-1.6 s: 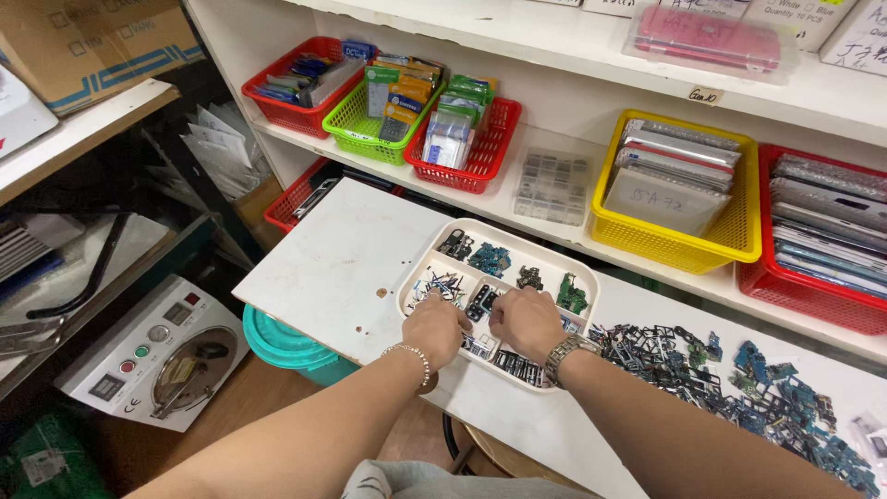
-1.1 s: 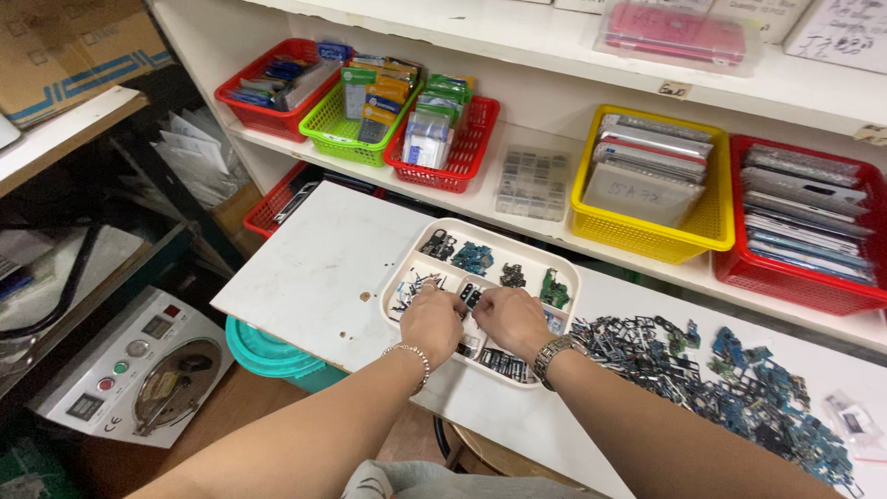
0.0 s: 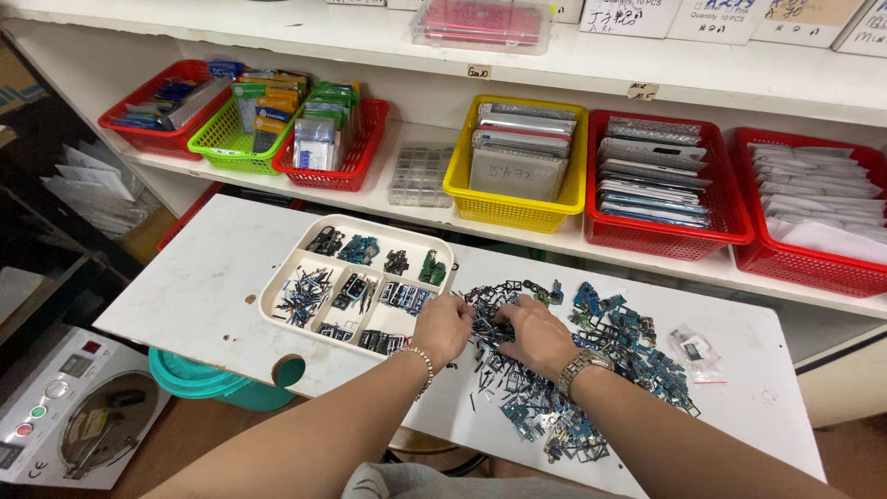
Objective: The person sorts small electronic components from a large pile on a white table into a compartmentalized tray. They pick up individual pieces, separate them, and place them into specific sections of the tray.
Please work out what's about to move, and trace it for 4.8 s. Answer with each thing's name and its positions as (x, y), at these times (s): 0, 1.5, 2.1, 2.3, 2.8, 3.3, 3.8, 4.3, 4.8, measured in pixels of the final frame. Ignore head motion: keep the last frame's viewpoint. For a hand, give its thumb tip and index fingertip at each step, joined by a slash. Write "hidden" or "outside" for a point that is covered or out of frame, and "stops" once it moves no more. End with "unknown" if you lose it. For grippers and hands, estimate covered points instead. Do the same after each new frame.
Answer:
black SIM card tray: hidden hidden (501, 324) (499, 323) (483, 294) (395, 304) (336, 312) hidden hidden
left hand: (465, 315)/(470, 316) (498, 327)/(495, 320) (492, 325)/(494, 321) (500, 312)/(500, 313) (476, 297)/(480, 296) (356, 308)/(366, 306) (318, 322)/(335, 311) (420, 292)/(428, 290) (463, 315)/(470, 315)
right hand: (503, 353)/(500, 324) (533, 320)/(525, 322) (521, 306)/(518, 306) (521, 310)/(517, 306) (502, 289)/(492, 293) (401, 309)/(401, 308) (344, 322)/(346, 319) (474, 287)/(477, 286) (495, 370)/(488, 334)

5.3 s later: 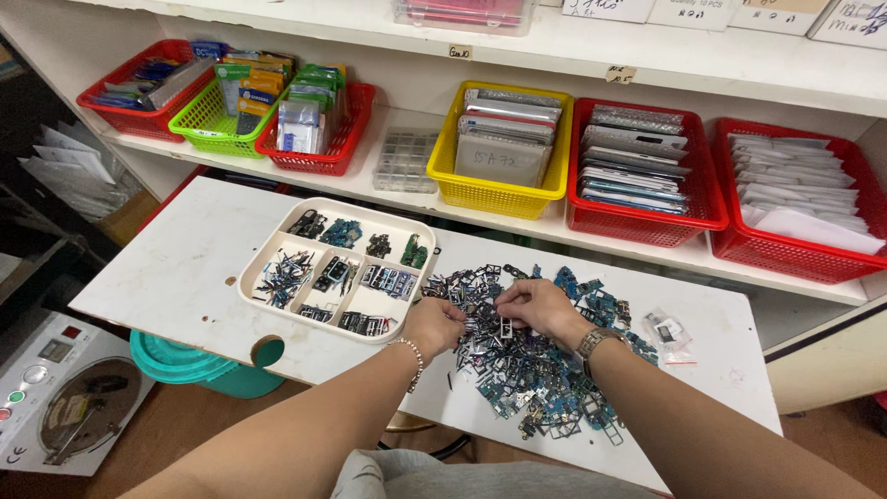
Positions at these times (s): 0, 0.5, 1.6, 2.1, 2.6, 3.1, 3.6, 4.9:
silver SIM card tray: (504, 327) (502, 317) (492, 292) (449, 290) (375, 292) (372, 281) (369, 270) (387, 282)
left hand: (467, 327)/(466, 323) (474, 294)/(479, 300) (464, 293)/(469, 292) (442, 312)/(440, 306) (333, 296)/(340, 289) (330, 295)/(338, 291) (344, 266)/(352, 269) (381, 291)/(383, 302)
right hand: (499, 313)/(499, 309) (514, 305)/(505, 299) (504, 278)/(498, 284) (447, 295)/(450, 295) (381, 286)/(383, 288) (360, 322)/(362, 317) (378, 257)/(362, 255) (399, 270)/(389, 270)

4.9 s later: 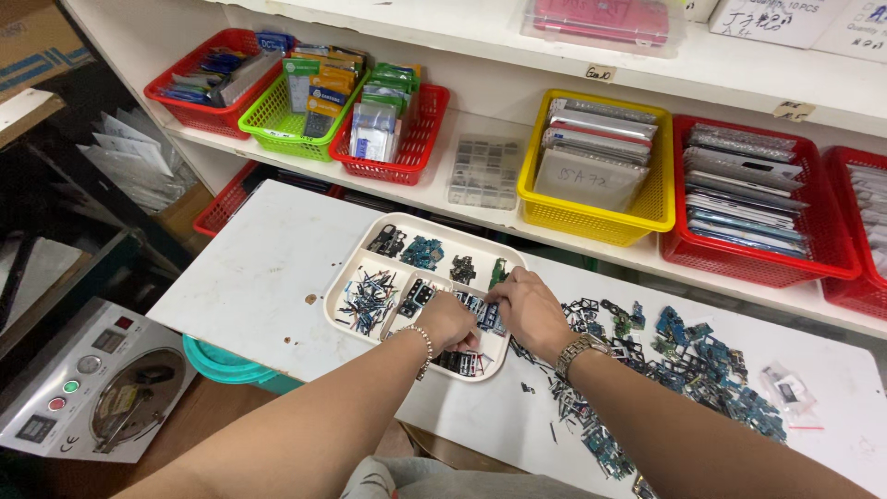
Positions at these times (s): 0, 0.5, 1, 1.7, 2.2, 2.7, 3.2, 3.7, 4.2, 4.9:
bunch of thin phone side buttons: hidden hidden hidden hidden (570, 382) (571, 368) (584, 350) (575, 358) (552, 333) (383, 288)
left hand: (473, 318)/(474, 330) (552, 326)/(553, 336) (563, 357)/(559, 359) (564, 411)/(556, 371) (559, 399)/(554, 385) (568, 366)/(562, 365) (572, 346)/(578, 349) (570, 351)/(571, 350) (546, 330)/(546, 326) (381, 290)/(382, 286)
right hand: (504, 303)/(491, 300) (614, 336)/(609, 332) (608, 405)/(598, 381) (605, 414)/(598, 366) (593, 399)/(575, 373) (581, 373)/(581, 371) (606, 341)/(588, 341) (583, 347)/(576, 346) (562, 324)/(557, 324) (394, 282)/(388, 280)

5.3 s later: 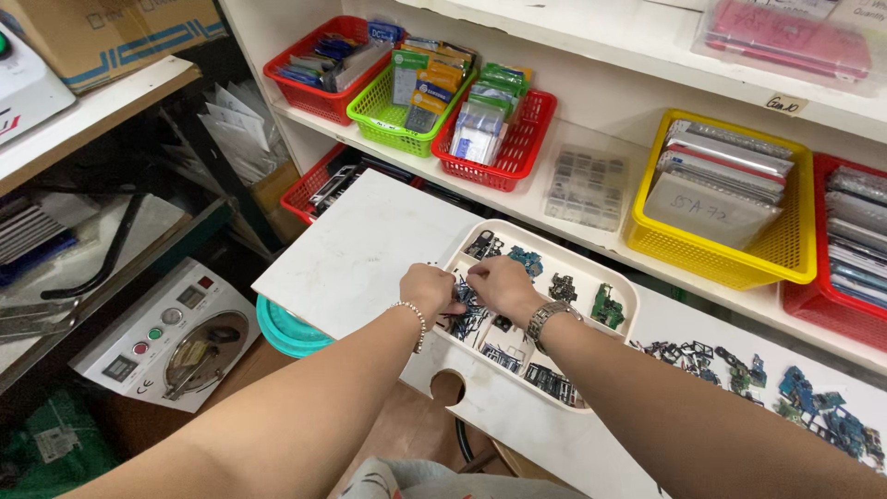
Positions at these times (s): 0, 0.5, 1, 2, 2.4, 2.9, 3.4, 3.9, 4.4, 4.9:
light blue SIM card tray: hidden hidden hidden (718, 400) (728, 391) (736, 399) (709, 384) (602, 357) (588, 343) hidden
left hand: (453, 285)/(457, 294) (510, 283)/(509, 285) (668, 378)/(665, 384) (684, 390)/(680, 390) (696, 388)/(689, 377) (717, 396)/(711, 382) (692, 381)/(686, 370) (534, 358)/(535, 366) (546, 358)/(555, 356) (646, 364)/(660, 369)
right hand: (473, 282)/(473, 281) (539, 285)/(536, 281) (716, 394)/(718, 384) (755, 429)/(753, 407) (755, 417)/(755, 389) (759, 422)/(758, 402) (742, 403)/(735, 395) (616, 365)/(609, 356) (595, 360)/(587, 348) (701, 423)/(694, 409)

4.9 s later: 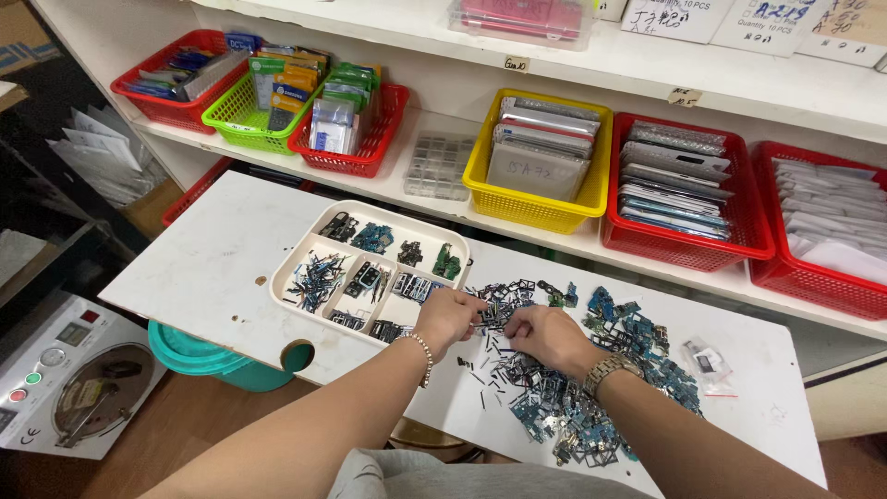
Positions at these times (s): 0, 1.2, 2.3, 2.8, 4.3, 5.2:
small bunch of thin metal pieces: hidden (525, 327) (505, 295) (447, 312) (332, 269) hidden
left hand: (473, 307)/(486, 309) (516, 317)/(514, 319) (494, 294)/(494, 296) (439, 302)/(441, 302) (325, 269)/(334, 275) (427, 276)/(433, 285)
right hand: (513, 346)/(511, 336) (524, 303)/(522, 308) (525, 286)/(512, 284) (482, 288)/(480, 287) (338, 243)/(339, 250) (473, 277)/(475, 284)

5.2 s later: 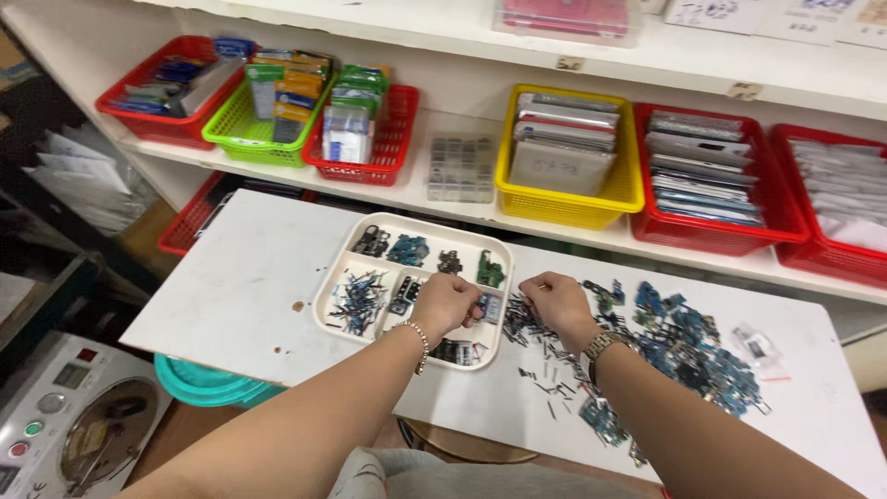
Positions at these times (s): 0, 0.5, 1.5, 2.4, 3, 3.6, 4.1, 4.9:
small blue circuit board: hidden hidden (582, 301) (434, 257) (406, 244) hidden hidden hidden
left hand: (477, 291)/(484, 300) (558, 330)/(558, 339) (564, 299)/(566, 299) (408, 268)/(407, 265) (404, 263)/(401, 257) (475, 262)/(473, 261) (582, 308)/(578, 296) (635, 367)/(628, 343)
right hand: (524, 288)/(524, 294) (582, 325)/(601, 319) (607, 302)/(596, 301) (441, 251)/(444, 245) (414, 248)/(415, 241) (483, 261)/(480, 262) (638, 315)/(636, 306) (671, 385)/(671, 349)

